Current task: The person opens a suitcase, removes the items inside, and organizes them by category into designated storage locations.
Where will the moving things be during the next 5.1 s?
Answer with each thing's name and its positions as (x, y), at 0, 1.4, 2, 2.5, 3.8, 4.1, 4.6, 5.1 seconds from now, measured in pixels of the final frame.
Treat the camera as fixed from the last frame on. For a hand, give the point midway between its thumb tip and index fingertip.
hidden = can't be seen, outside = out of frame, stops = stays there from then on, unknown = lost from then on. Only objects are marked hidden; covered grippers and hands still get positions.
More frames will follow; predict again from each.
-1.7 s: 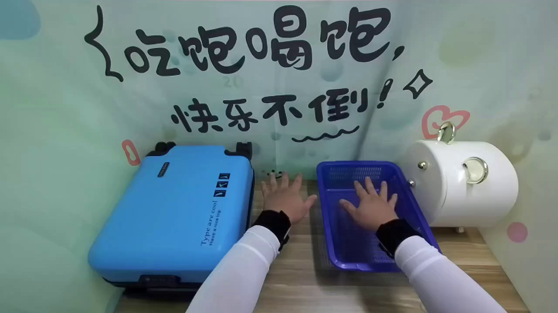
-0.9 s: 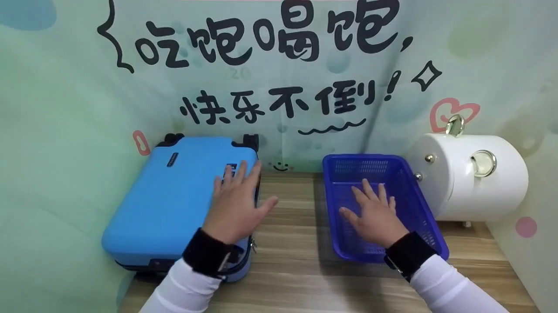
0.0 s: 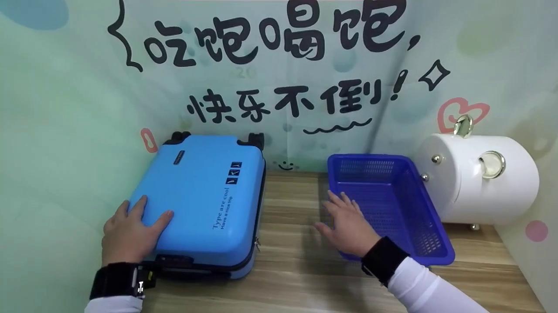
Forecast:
blue hard-shell suitcase: (201, 204) (215, 210) (220, 211) (229, 212) (236, 214) stops
left hand: (157, 198) (186, 227) (196, 235) (208, 237) (223, 238) (227, 240) (237, 237) (238, 236)
right hand: (317, 208) (284, 229) (297, 232) (307, 234) (323, 230) (324, 225) (323, 215) (329, 225)

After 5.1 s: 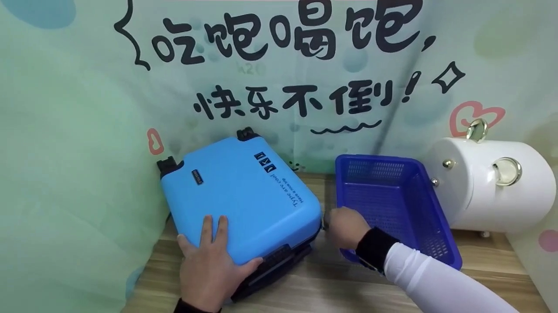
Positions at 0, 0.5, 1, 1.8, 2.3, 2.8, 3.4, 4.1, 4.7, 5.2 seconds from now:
blue hard-shell suitcase: (241, 207) (241, 206) (242, 205) (250, 202) (252, 200) (252, 198) (251, 195) (250, 192) (252, 191) (253, 186)
left hand: (241, 232) (242, 231) (244, 232) (262, 232) (262, 225) (269, 222) (278, 214) (257, 200) (215, 194) (222, 192)
right hand: (332, 225) (330, 231) (327, 227) (330, 212) (332, 207) (334, 209) (332, 210) (333, 207) stops

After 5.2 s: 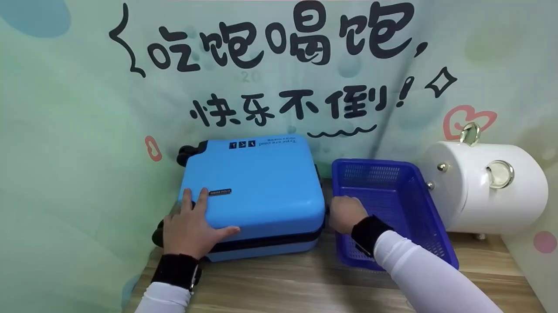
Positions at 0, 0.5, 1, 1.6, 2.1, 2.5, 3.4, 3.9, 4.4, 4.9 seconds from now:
blue hard-shell suitcase: (251, 193) (256, 199) (255, 199) (255, 202) (256, 207) (255, 207) (255, 210) (254, 209) (251, 209) (245, 202)
left hand: (220, 201) (228, 211) (227, 211) (231, 214) (237, 219) (239, 224) (237, 211) (188, 187) (183, 193) (192, 201)
right hand: (333, 209) (336, 211) (337, 212) (336, 213) (336, 215) (333, 213) (327, 214) (327, 215) (320, 215) (315, 206)

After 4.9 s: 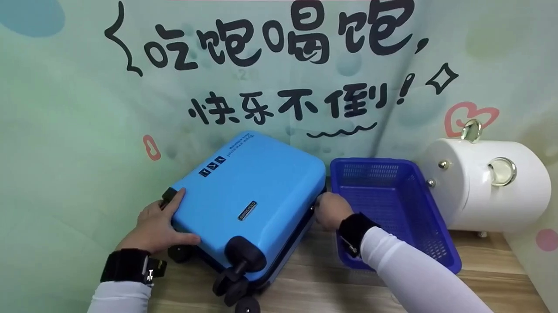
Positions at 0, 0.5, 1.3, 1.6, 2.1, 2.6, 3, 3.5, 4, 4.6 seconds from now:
left hand: (192, 205) (197, 211) (237, 219) (236, 220) (243, 222) (247, 218) (222, 216) (226, 218) (231, 221) (251, 228)
right hand: (316, 206) (310, 208) (311, 208) (310, 210) (309, 208) (313, 209) (311, 210) (318, 212) (323, 216) (327, 217)

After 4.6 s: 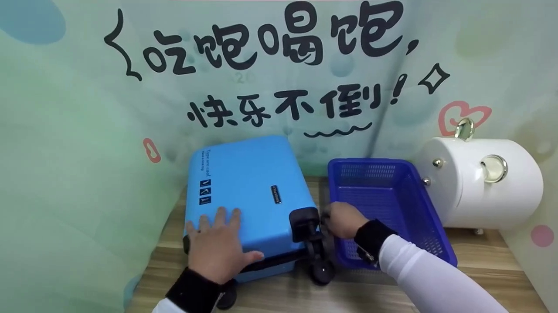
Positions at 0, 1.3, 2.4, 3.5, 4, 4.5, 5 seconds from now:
blue hard-shell suitcase: (249, 203) (244, 202) (234, 200) stops
left hand: (248, 226) (315, 229) (313, 196) (256, 253) (258, 260) (272, 253) (286, 243)
right hand: (323, 216) (325, 219) (334, 212) (333, 206) (329, 207) (325, 207) (321, 206)

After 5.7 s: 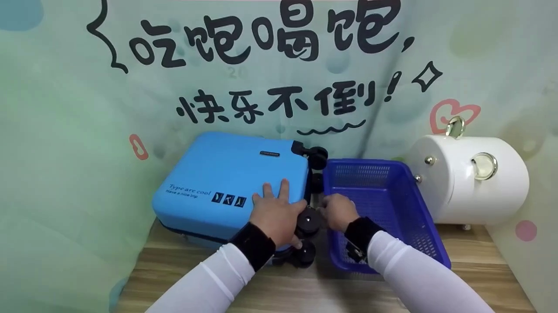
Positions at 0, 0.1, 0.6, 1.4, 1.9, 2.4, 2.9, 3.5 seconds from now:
left hand: (303, 217) (302, 219) (298, 220) (297, 205) (215, 195) (206, 196) (208, 196) (207, 204)
right hand: (318, 205) (320, 205) (317, 208) (329, 211) (328, 212) (327, 224) (328, 230) (323, 234)

